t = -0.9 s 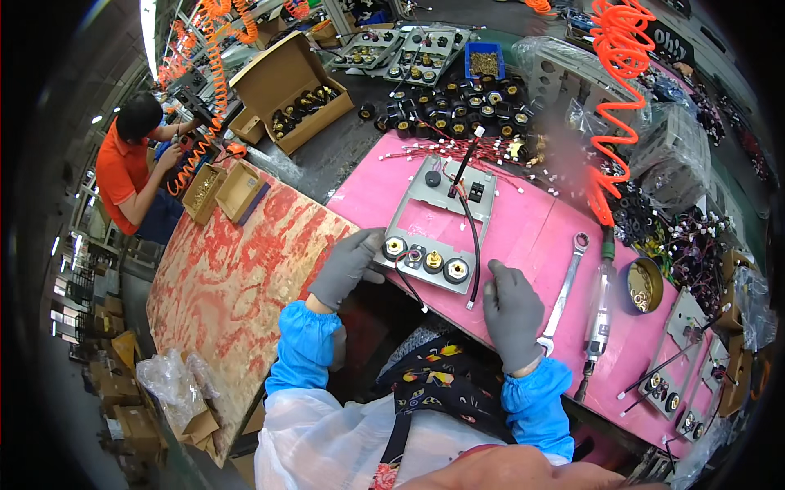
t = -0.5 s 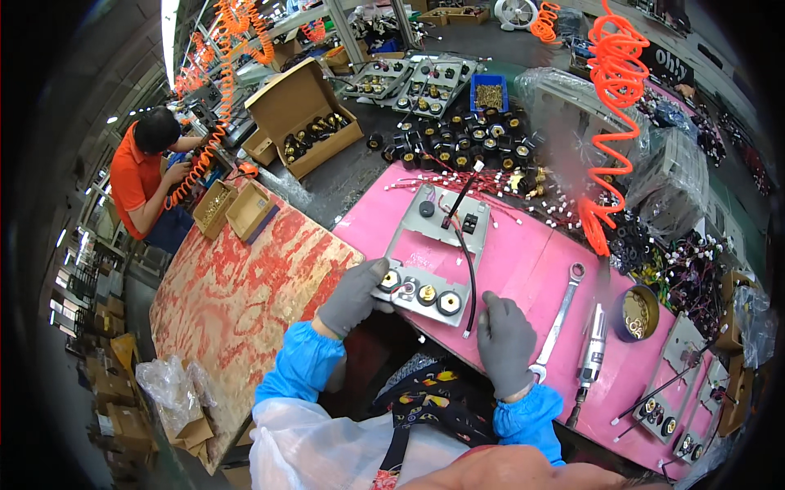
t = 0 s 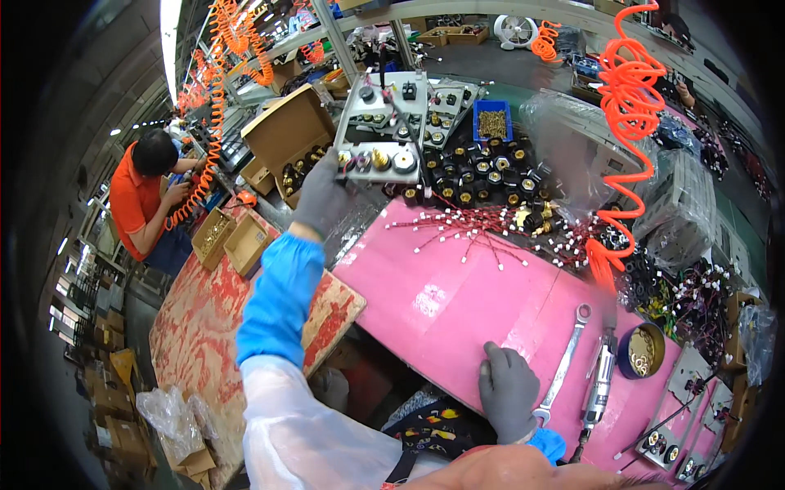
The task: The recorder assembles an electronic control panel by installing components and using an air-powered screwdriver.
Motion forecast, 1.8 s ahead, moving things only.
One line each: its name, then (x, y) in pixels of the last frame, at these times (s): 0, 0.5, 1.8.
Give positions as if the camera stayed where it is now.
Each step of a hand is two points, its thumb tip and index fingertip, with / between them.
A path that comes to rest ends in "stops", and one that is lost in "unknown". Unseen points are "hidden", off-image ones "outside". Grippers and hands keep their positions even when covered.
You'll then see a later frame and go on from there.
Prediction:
grey metal control panel with knobs and wires: (383, 127) (433, 116) (439, 112)
left hand: (331, 151)/(350, 151) (395, 124)/(400, 128) (404, 158)/(405, 153)

